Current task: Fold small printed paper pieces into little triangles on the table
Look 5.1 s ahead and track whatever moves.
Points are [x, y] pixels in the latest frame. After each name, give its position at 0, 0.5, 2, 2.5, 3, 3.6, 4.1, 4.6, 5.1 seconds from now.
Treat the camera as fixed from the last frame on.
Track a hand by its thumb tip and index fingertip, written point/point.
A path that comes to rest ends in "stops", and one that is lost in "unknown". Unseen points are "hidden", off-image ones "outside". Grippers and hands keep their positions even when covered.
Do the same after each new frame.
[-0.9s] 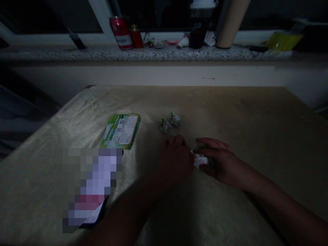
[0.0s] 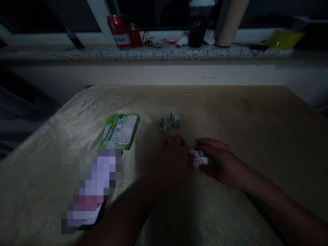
left hand: [192, 154]/[188, 156] [191, 154]/[187, 156] [191, 154]/[187, 156] [191, 153]/[187, 156] [189, 153]/[185, 155] [190, 158]/[184, 156] [188, 158]/[184, 157] [185, 158]/[182, 156] [183, 157]/[181, 157]
right hand: [203, 165]/[194, 151] [203, 165]/[193, 157] [201, 168]/[195, 156] [200, 168]/[191, 160] [200, 169]/[188, 159] [199, 168]/[189, 160] [200, 168]/[190, 160] stops

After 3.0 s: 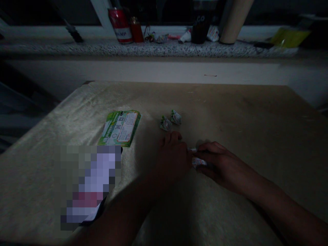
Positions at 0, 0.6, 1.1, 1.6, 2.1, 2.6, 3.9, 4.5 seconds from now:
left hand: [190, 151]/[186, 154] [191, 156]/[185, 154] [188, 156]/[184, 155] [185, 156]/[183, 155] [184, 155]/[182, 155] [187, 153]/[183, 155] [187, 153]/[184, 155] [194, 163]/[184, 156]

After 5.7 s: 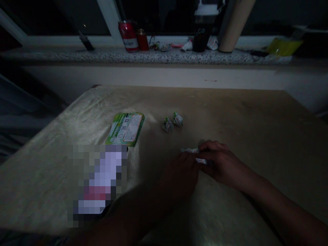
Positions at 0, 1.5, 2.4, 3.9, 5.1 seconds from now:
folded printed paper leaflet: [195, 154] [193, 157] [192, 158] [198, 144] [193, 151]
left hand: [195, 169]/[197, 167] [191, 182]/[194, 165] [192, 182]/[186, 159] [188, 151]/[191, 150] [199, 163]/[199, 154]
right hand: [201, 165]/[193, 159] [202, 165]/[191, 158] [204, 164]/[191, 158] [219, 138]/[210, 140] [200, 155]/[204, 156]

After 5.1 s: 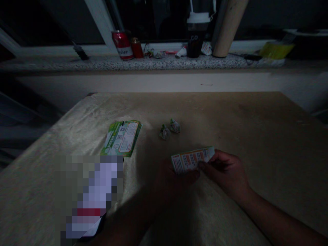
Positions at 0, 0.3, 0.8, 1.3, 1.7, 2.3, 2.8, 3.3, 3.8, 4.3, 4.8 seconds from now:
folded printed paper leaflet: [192, 160] [189, 159] [185, 156] [186, 156] [188, 159] [189, 161] [188, 172] [191, 167] [197, 171] [196, 157] [196, 154]
left hand: [198, 173]/[198, 163] [194, 167]/[194, 163] [196, 168]/[193, 164] [197, 170]/[195, 163] [198, 175]/[193, 169] [193, 167]/[187, 154] [194, 173]/[193, 171] [182, 156]/[184, 155] [193, 176]/[195, 163] [195, 167]/[193, 166] [194, 162]/[182, 169]
right hand: [198, 165]/[203, 166] [196, 167]/[202, 170] [193, 168]/[196, 168] [198, 162]/[200, 163] [214, 145]/[218, 147] [196, 167]/[201, 169] [197, 170]/[198, 169] [203, 168]/[198, 167] [205, 173]/[202, 165] [204, 165]/[207, 171] [203, 162]/[208, 169]

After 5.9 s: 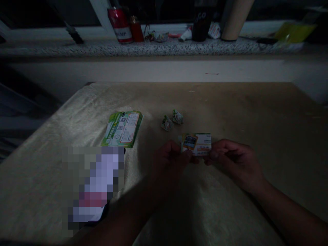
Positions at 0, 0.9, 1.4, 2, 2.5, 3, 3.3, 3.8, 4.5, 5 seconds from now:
folded printed paper leaflet: [197, 144] [199, 146] [200, 146] [199, 146] [197, 147] [196, 146] [194, 145] [190, 150] [201, 140] [194, 146]
left hand: [195, 150]/[182, 156] [199, 152]/[184, 159] [197, 153]/[185, 159] [195, 153]/[184, 159] [191, 152]/[182, 157] [192, 151]/[182, 157] [200, 158]/[179, 139] [202, 162]/[178, 131] [188, 150]/[171, 130] [200, 157]/[197, 160]
right hand: [210, 153]/[210, 158] [208, 153]/[212, 159] [209, 152]/[213, 158] [208, 152]/[213, 160] [206, 152]/[214, 157] [207, 152]/[228, 155] [205, 152]/[231, 158] [203, 157]/[235, 175] [214, 150]/[248, 164] [207, 157]/[223, 161]

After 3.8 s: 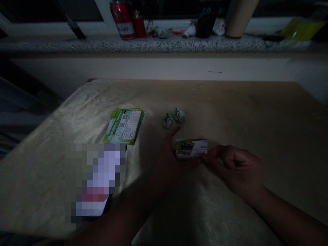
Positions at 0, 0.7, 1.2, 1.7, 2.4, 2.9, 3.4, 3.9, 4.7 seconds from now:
folded printed paper leaflet: [192, 149] [203, 139] [196, 145] [201, 162] [210, 165] [202, 157] [202, 157] [202, 161] [196, 155]
left hand: [204, 161]/[179, 130] [189, 149]/[172, 128] [202, 156]/[198, 158] [201, 164]/[201, 162] [199, 171]/[207, 172] [192, 159]/[193, 155] [194, 157]/[193, 149] [193, 164]/[198, 137] [189, 170]/[196, 172]
right hand: [205, 156]/[236, 174] [215, 149]/[249, 164] [208, 156]/[225, 160] [211, 166]/[207, 167] [215, 163]/[210, 163] [210, 161]/[212, 167] [214, 157]/[209, 165] [204, 162]/[208, 168] [202, 157]/[199, 159]

